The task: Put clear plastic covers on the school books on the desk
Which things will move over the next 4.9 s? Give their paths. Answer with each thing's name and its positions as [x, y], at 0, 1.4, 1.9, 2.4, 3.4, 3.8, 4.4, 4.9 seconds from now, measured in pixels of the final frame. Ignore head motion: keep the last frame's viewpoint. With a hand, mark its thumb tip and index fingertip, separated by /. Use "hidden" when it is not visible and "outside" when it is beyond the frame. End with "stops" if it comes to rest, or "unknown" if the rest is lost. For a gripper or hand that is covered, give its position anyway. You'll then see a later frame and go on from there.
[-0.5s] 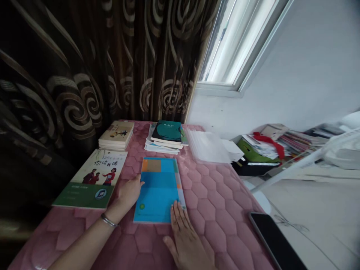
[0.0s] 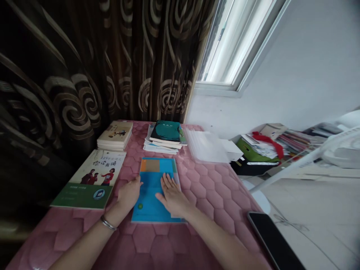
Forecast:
blue math textbook in clear plastic cover: [158, 187] [160, 185] [160, 179] [162, 185] [167, 180] stops
left hand: [140, 182]/[138, 180] [150, 173]/[145, 174] [177, 171]/[176, 170] [183, 187]/[182, 182] [145, 166]/[145, 163] [168, 173]/[169, 165] [158, 173]/[155, 163] [164, 182]/[162, 170]
right hand: [156, 192]/[162, 178] [157, 170]/[157, 161] unknown

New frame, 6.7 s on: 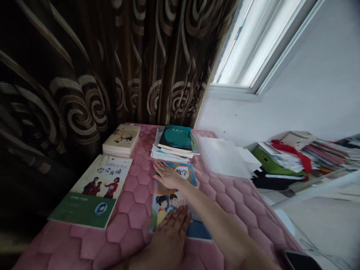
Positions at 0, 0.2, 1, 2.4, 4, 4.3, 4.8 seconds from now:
blue math textbook in clear plastic cover: [178, 195] [178, 195] [177, 195] [178, 194] [176, 187] [178, 191] [177, 192]
left hand: [178, 234]/[191, 216] [177, 234]/[190, 215] [152, 192]/[153, 188] [152, 187]/[152, 180] [155, 180]/[153, 168] [156, 185]/[158, 176] [153, 186]/[156, 180]
right hand: [154, 177]/[152, 166] [161, 182]/[160, 170] [195, 187]/[192, 181] [193, 185]/[192, 190] [193, 185]/[189, 180] [194, 188]/[190, 178] [194, 189]/[194, 179]

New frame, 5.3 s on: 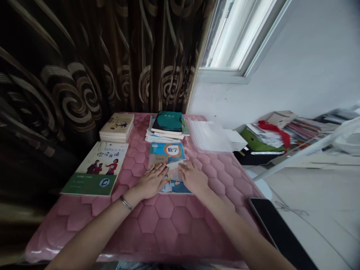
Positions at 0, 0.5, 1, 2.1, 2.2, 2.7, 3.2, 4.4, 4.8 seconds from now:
left hand: [165, 181]/[168, 169] [159, 194]/[166, 181] [157, 191]/[161, 188] [149, 192]/[153, 191] [154, 193]/[158, 192] [159, 191]/[162, 194] [146, 192]/[150, 192] [149, 193]/[152, 193] [152, 187]/[152, 191]
right hand: [181, 171]/[178, 165] [162, 199]/[162, 183] [170, 194]/[167, 191] [192, 195]/[187, 194] [185, 196]/[182, 194] [172, 193]/[173, 193] [192, 194]/[186, 194] [187, 193]/[183, 194] [191, 190]/[185, 190]

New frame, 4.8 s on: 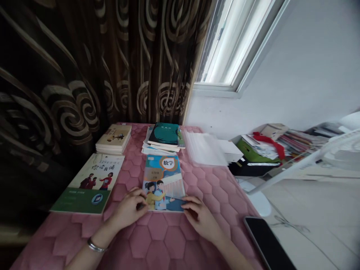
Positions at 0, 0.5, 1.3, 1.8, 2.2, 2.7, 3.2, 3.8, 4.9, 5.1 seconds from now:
left hand: [146, 205]/[146, 209] [144, 191]/[146, 187] [146, 173]/[146, 163] [150, 165]/[152, 159] [149, 181]/[156, 177] [154, 201]/[159, 201] [153, 197]/[155, 201] [134, 197]/[137, 197] [131, 195]/[135, 188] [131, 196]/[139, 191]
right hand: [186, 208]/[180, 208] [177, 175]/[180, 175] [179, 197]/[180, 205] [183, 201]/[179, 190] [182, 197]/[179, 191] [173, 199]/[171, 196] [164, 197]/[164, 198] [192, 196]/[190, 197] [196, 196]/[190, 196] [196, 197]/[191, 198]

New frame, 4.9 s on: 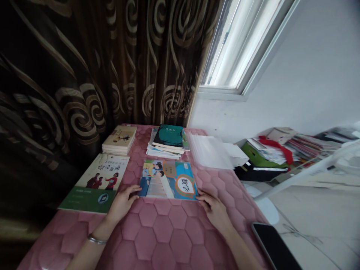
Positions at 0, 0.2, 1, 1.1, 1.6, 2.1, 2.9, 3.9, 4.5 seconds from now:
left hand: [136, 195]/[140, 188] [136, 196]/[144, 192] [155, 195]/[154, 197] [149, 195]/[148, 194] [139, 194]/[141, 192] [137, 193]/[141, 193] [168, 199]/[169, 197] [143, 175]/[149, 177] [144, 186]/[151, 183]
right hand: [202, 199]/[196, 199] [202, 200]/[196, 201] [174, 198]/[172, 197] [181, 198]/[179, 197] [197, 199]/[192, 197] [203, 201]/[192, 197] [174, 165]/[171, 161] [182, 186]/[181, 189] [184, 185]/[184, 180]

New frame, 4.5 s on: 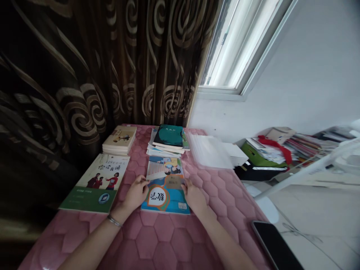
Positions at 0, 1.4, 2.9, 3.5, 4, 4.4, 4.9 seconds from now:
blue math textbook in clear plastic cover: [165, 182] [166, 183] [166, 183] [166, 183] [166, 183] [167, 192] [169, 175]
left hand: [145, 186]/[151, 183] [146, 211]/[150, 210] [144, 210]/[158, 210] [155, 215]/[161, 211] [166, 215]/[171, 209] [145, 205]/[156, 203] [142, 170]/[148, 171]
right hand: [184, 185]/[185, 179] [186, 212]/[182, 209] [185, 212]/[180, 209] [183, 203]/[180, 203] [168, 162]/[169, 159] [184, 171]/[188, 171] [194, 179]/[194, 181]

